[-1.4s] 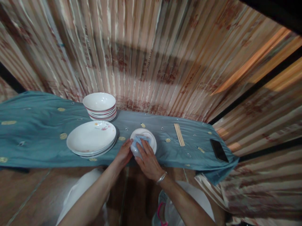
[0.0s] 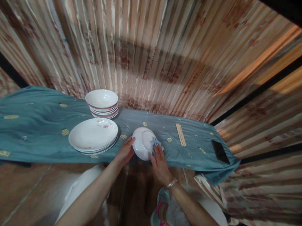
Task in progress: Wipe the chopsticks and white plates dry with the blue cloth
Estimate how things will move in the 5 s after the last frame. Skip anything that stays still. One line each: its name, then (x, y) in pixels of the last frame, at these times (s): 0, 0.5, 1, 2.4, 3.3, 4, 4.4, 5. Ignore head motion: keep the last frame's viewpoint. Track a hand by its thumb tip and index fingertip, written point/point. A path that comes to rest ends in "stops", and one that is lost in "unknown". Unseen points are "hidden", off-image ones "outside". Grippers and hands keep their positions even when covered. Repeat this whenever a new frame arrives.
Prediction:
light blue cloth: (155, 145) (142, 146) (142, 129) (155, 144) (145, 149) (139, 133) (144, 126) (146, 140)
left hand: (138, 138)/(137, 137) (139, 138)/(139, 137) (142, 142)/(142, 138) (134, 136)/(134, 136) (133, 136)/(134, 135) (131, 133)/(137, 135) (137, 138)/(137, 135) (135, 138)/(135, 136)
right hand: (152, 155)/(154, 144) (140, 163)/(140, 148) (138, 142)/(136, 133) (157, 139)/(152, 139) (138, 169)/(139, 153) (134, 147)/(133, 136) (141, 137)/(142, 129) (144, 152)/(143, 141)

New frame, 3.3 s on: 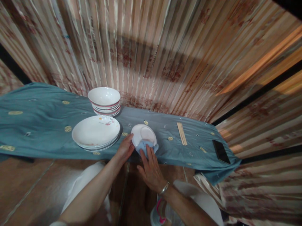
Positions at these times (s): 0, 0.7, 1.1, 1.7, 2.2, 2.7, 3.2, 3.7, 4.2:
light blue cloth: (146, 147) (141, 131) (146, 124) (147, 138) (148, 133) (151, 130) (141, 130) (151, 121) (154, 138)
small white plate: (143, 139) (145, 138) (143, 139) (143, 140) (144, 139) (144, 139) (150, 135) (147, 139) (142, 135)
left hand: (134, 134)/(136, 133) (133, 131)/(138, 132) (139, 135)/(139, 133) (136, 136)/(137, 134) (141, 141)/(141, 133) (141, 141)/(142, 133) (145, 145)/(145, 137) (144, 143)/(146, 136) (139, 137)/(139, 131)
right hand: (140, 166)/(140, 150) (136, 145)/(135, 134) (143, 135)/(143, 127) (145, 150)/(144, 139) (145, 146)/(145, 135) (147, 142)/(148, 132) (139, 144)/(136, 134) (153, 126)/(150, 122) (155, 133)/(151, 131)

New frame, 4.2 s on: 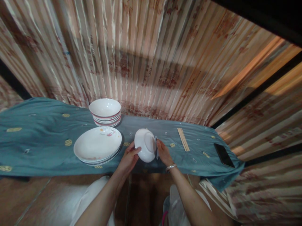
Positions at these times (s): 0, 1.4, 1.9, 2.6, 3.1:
light blue cloth: (157, 146) (157, 150) (170, 154) (166, 164) (169, 153)
small white plate: (145, 145) (154, 139) (159, 145) (159, 143) (167, 135)
left hand: (143, 147)/(142, 141) (155, 151)/(155, 143) (161, 161)/(165, 153) (155, 157)/(165, 153) (159, 153)/(162, 141)
right hand: (158, 141)/(153, 139) (158, 151)/(155, 145) (172, 142)/(164, 145) (168, 151)/(165, 154) (171, 142)/(167, 145)

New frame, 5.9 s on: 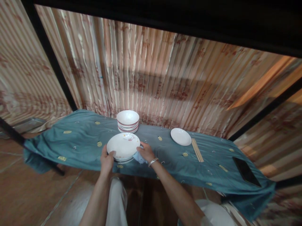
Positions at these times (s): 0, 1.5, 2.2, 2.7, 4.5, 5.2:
light blue cloth: (140, 156) (168, 151) (163, 144) (166, 160) (167, 141) (171, 160)
white plate with floral print: (123, 145) (164, 153) (169, 152) (169, 151) (171, 154) (168, 154)
left hand: (115, 150)/(108, 143) (157, 149)/(152, 145) (161, 148)/(157, 144) (161, 149)/(156, 145) (164, 151)/(160, 145) (161, 150)/(157, 146)
right hand: (137, 148)/(135, 144) (171, 155)/(167, 153) (164, 146)/(161, 140) (167, 160)/(161, 158) (167, 152)/(164, 142) (176, 168)/(169, 164)

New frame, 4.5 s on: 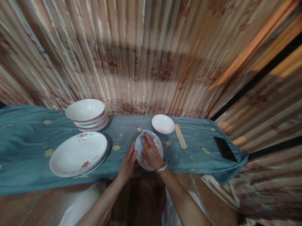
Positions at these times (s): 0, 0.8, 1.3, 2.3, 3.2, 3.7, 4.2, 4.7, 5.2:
light blue cloth: (144, 135) (149, 156) (137, 151) (139, 163) (138, 137) (150, 140) (153, 149) (139, 168) (135, 148)
left hand: (138, 150)/(136, 141) (134, 149)/(132, 142) (134, 150)/(133, 142) (132, 147)/(133, 141) (139, 152)/(136, 142) (138, 151)/(133, 142) (134, 149)/(129, 141) stops
right hand: (144, 148)/(141, 137) (155, 166)/(148, 162) (144, 162)/(134, 154) (143, 169)/(135, 161) (141, 145)/(137, 133) (154, 142)/(152, 133) (154, 153)/(152, 148) (141, 164)/(136, 158) (136, 154)/(132, 144)

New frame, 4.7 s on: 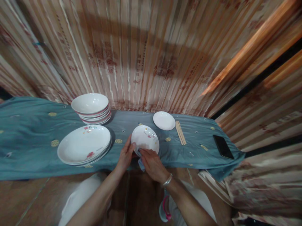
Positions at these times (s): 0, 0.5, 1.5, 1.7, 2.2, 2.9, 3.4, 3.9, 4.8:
light blue cloth: (141, 160) (137, 141) (146, 148) (143, 151) (136, 145) (145, 139) (148, 155) (150, 160) (177, 132)
white plate with floral print: (145, 142) (146, 143) (146, 143) (146, 143) (146, 143) (146, 143) (145, 143) (147, 145) (152, 143)
left hand: (136, 142)/(131, 135) (136, 143)/(134, 135) (136, 142)/(133, 135) (136, 142)/(133, 135) (135, 142)/(134, 135) (135, 141)/(132, 135) (134, 141)/(131, 136) (133, 143)/(127, 135) (150, 150)/(147, 149)
right hand: (142, 157)/(138, 151) (137, 147)/(134, 138) (149, 154)/(146, 145) (146, 157)/(142, 149) (135, 155)/(133, 143) (144, 144)/(143, 136) (145, 163)/(144, 151) (149, 161)/(143, 157) (177, 135)/(175, 128)

